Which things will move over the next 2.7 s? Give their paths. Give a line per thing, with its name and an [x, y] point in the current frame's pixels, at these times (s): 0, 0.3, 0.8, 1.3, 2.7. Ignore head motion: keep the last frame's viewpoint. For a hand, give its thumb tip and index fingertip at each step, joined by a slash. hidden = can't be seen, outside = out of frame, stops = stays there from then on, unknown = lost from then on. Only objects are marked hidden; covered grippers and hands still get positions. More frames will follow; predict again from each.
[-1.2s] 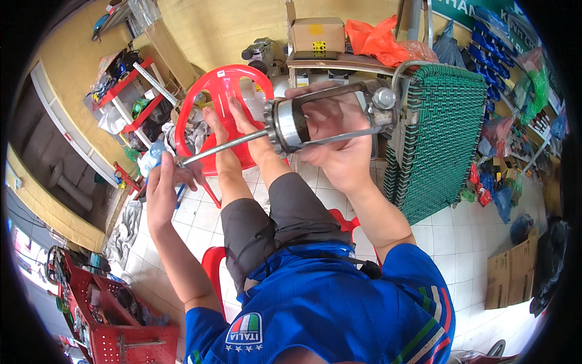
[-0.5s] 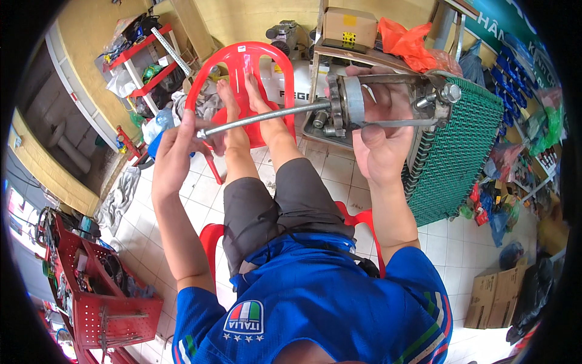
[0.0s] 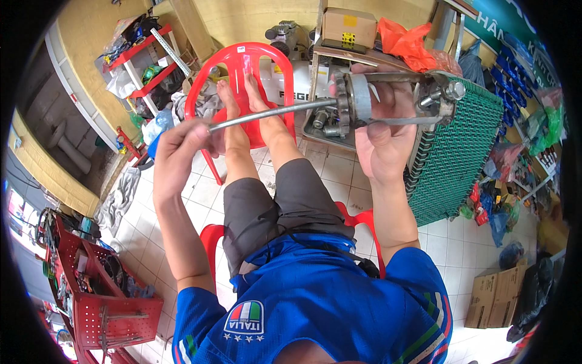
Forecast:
left hand: [197, 126]/[218, 127] [205, 130]/[214, 120] [192, 108]/[217, 109] [203, 113]/[220, 108] [216, 128]/[219, 113]

